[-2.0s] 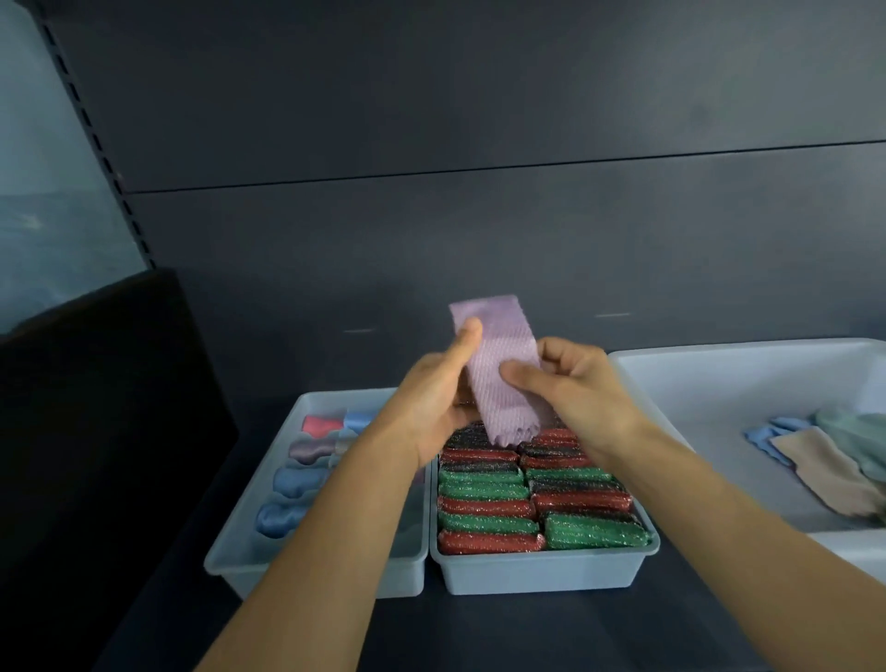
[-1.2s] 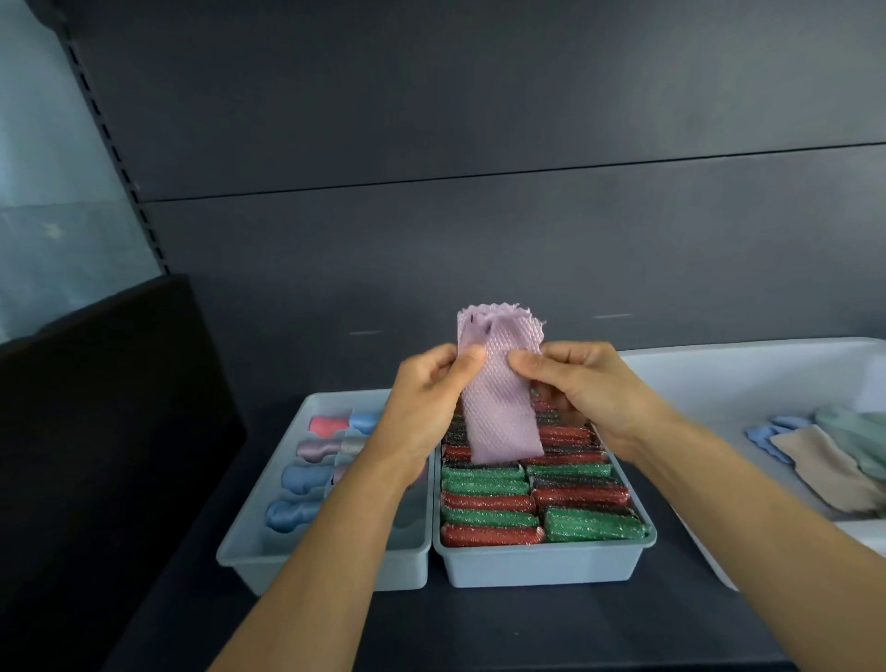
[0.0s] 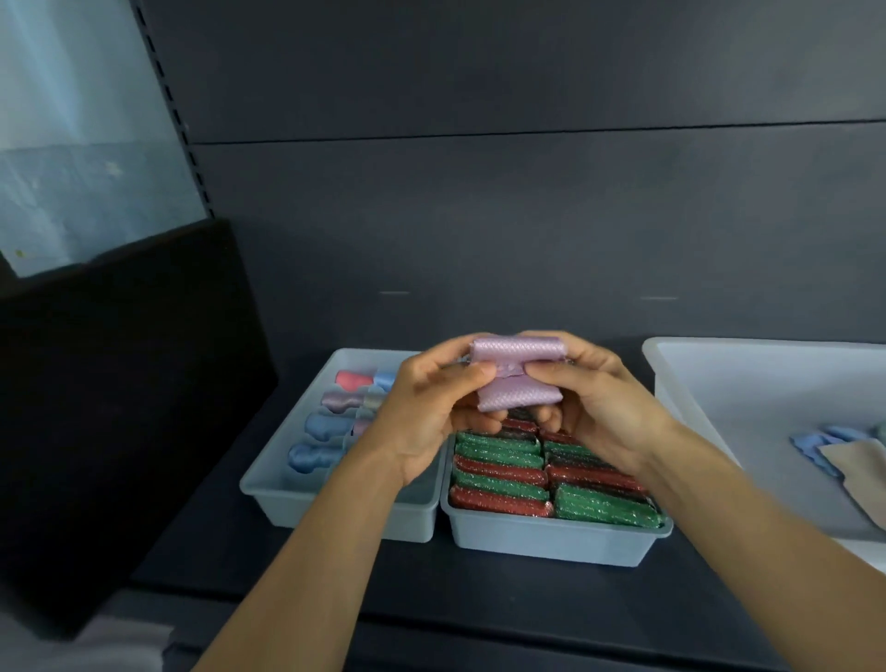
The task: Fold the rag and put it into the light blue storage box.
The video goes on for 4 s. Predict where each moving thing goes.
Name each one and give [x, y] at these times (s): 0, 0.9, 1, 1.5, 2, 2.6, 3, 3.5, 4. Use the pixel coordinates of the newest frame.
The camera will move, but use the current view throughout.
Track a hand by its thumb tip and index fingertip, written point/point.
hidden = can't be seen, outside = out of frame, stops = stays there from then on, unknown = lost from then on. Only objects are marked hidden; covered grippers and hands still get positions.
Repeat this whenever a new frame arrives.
purple rag: [516, 371] [361, 453] [362, 458] [357, 464] [357, 462] [357, 462] [357, 462] hidden hidden
beige rag: [862, 475] [862, 475] [862, 475] [862, 475] [862, 475] outside outside [857, 303] [707, 312]
left hand: [494, 370]/[504, 346] [347, 460]/[354, 435] [345, 464]/[353, 439] [331, 442]/[342, 438] [599, 430]/[603, 415] [762, 446]/[757, 416] [845, 404]/[780, 360] [744, 205]/[747, 226] [639, 169]/[613, 206]
right hand: [526, 369]/[508, 347] [360, 462]/[367, 447] [362, 458]/[365, 446] [352, 466]/[360, 455] [624, 400]/[608, 395] [873, 476]/[840, 444] outside [844, 183]/outside [718, 184]/[741, 189]

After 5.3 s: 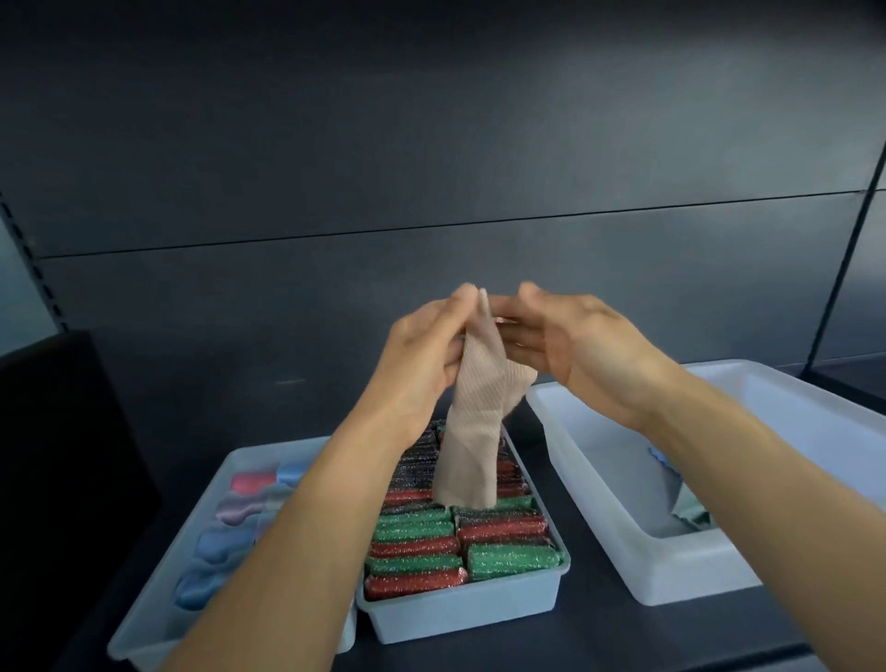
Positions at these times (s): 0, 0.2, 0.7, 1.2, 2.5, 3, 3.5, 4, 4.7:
beige rag: [478, 402] [491, 415] [469, 406] [468, 424] [461, 391] [473, 391] [471, 444] [462, 462] [479, 438]
left hand: [485, 299]/[494, 310] [483, 325]/[482, 308] [452, 313]/[467, 298] [425, 312]/[461, 314] [460, 302]/[463, 289] [507, 389]/[503, 402] [443, 415]/[487, 425] [450, 418]/[475, 423] [461, 418]/[472, 415]
right hand: [520, 286]/[469, 310] [558, 253]/[475, 293] [499, 346]/[505, 305] [501, 326]/[530, 333] [484, 254]/[468, 288] [463, 308]/[464, 296] [472, 397]/[473, 391] [505, 474]/[451, 441] [492, 425]/[475, 418]

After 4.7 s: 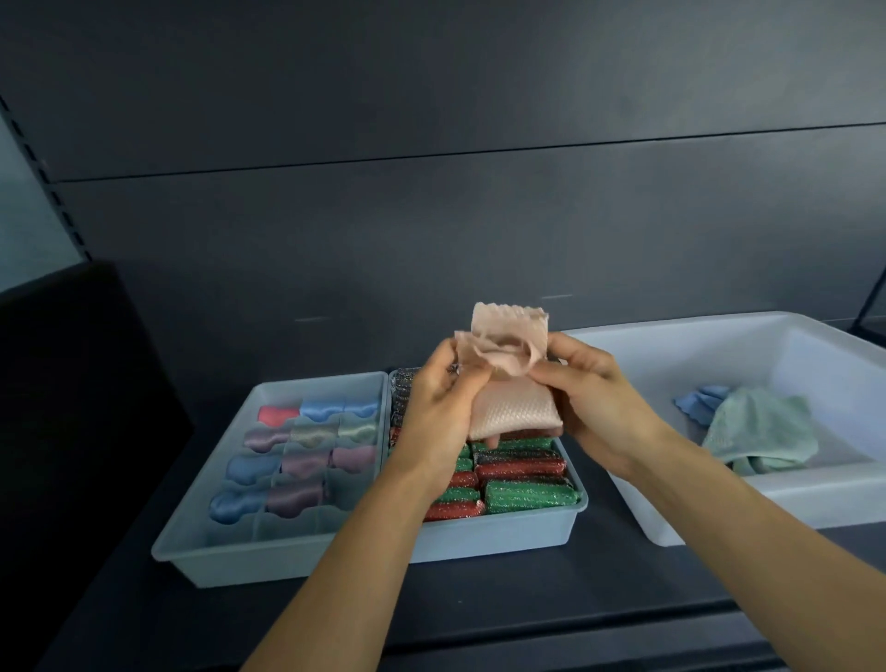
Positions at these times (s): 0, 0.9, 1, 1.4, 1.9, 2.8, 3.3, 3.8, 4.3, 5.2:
beige rag: [508, 374] [374, 390] [332, 387] [314, 456] [343, 477] [352, 492] stops
light green rag: [760, 425] [760, 425] [760, 425] [760, 425] [760, 425] [760, 425] [760, 425] [825, 415] [866, 310] [258, 342]
left hand: [489, 355]/[501, 352] [370, 394]/[385, 378] [320, 381]/[339, 382] [315, 471]/[323, 453] [352, 483]/[359, 468] [350, 465]/[356, 465] [628, 392]/[616, 374] [667, 422]/[662, 403] [639, 321]/[635, 306] [449, 302]/[441, 268]
right hand: [521, 363]/[504, 355] [398, 389]/[381, 372] [372, 384]/[343, 376] [332, 460]/[318, 443] [354, 473]/[353, 453] [374, 444]/[362, 433] [642, 386]/[618, 384] [698, 417]/[719, 419] [622, 264]/[616, 266] [469, 277]/[464, 264]

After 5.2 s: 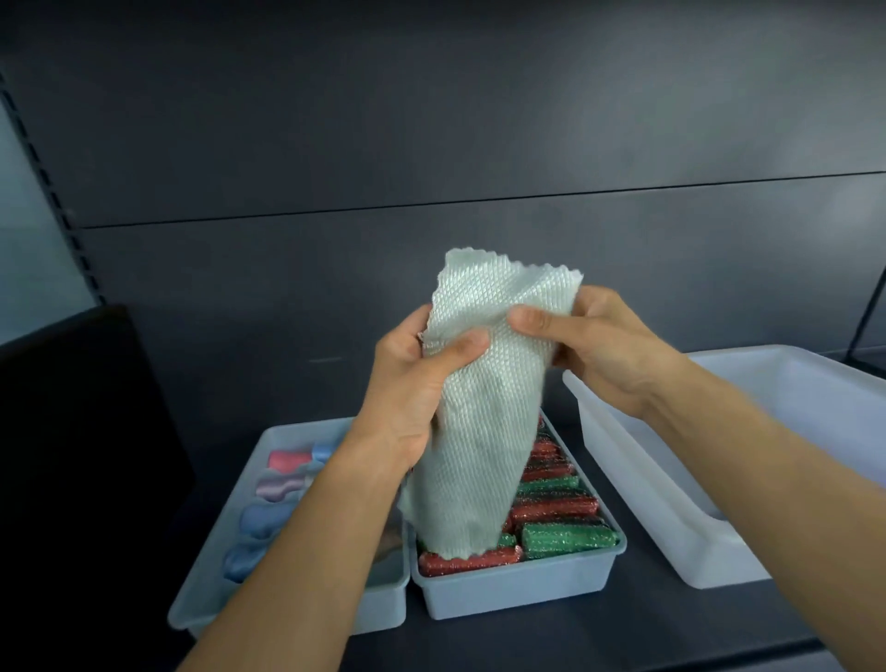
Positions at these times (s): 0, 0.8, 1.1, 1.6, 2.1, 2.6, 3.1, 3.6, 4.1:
light green rag: [485, 402] [495, 399] [503, 375] [509, 347] [529, 362] [492, 380] [505, 360] [480, 344] [451, 346]
left hand: [491, 343]/[477, 310] [455, 273]/[473, 272] [474, 270]/[493, 265] [405, 270]/[474, 280] [528, 367]/[526, 405] [474, 306]/[485, 344] [513, 348]/[518, 369] [464, 362]/[473, 349] [438, 366]/[445, 362]
right hand: [512, 319]/[500, 306] [515, 276]/[497, 275] [495, 285]/[480, 274] [478, 238]/[497, 237] [520, 224]/[531, 231] [542, 273]/[495, 322] [510, 307]/[493, 315] [496, 363]/[478, 349] [458, 391]/[448, 365]

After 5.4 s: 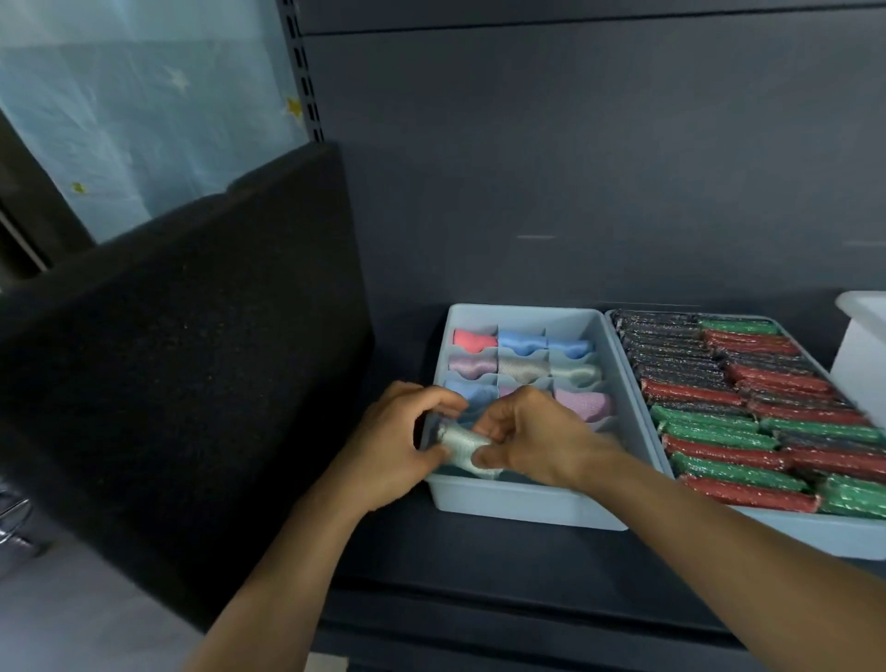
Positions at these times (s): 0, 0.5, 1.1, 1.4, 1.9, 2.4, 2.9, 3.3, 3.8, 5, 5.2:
light green rag: [465, 448] [453, 469] stops
left hand: [447, 450]/[472, 408] [426, 444]/[455, 400] [679, 405]/[709, 387] outside outside outside outside outside outside outside outside
right hand: [467, 461]/[476, 447] [474, 463]/[466, 464] [757, 404]/[736, 398] outside outside outside outside outside outside outside outside

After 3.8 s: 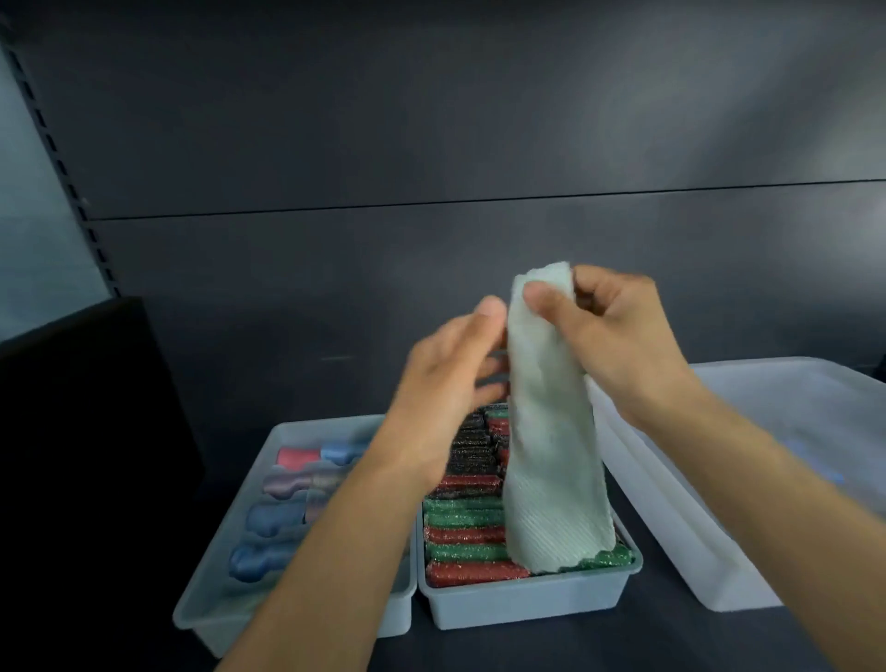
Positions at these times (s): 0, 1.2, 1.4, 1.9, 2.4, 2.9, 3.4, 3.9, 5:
light green rag: [554, 423] [517, 407] [522, 392] [507, 372] [487, 399] [487, 431] [463, 416] [425, 450] [294, 572]
left hand: [502, 308]/[518, 321] [504, 287]/[519, 300] [505, 288]/[512, 289] [546, 340]/[537, 336] [452, 372]/[507, 373] [463, 388]/[494, 397] [461, 390]/[458, 394] [432, 413]/[451, 429] [286, 587]/[296, 555]
right hand: [532, 276]/[534, 310] [512, 311]/[512, 312] [525, 320]/[498, 302] [509, 259]/[492, 275] [493, 344]/[475, 341] [519, 433]/[475, 406] [473, 391]/[460, 394] [465, 417]/[425, 434] [318, 587]/[312, 568]

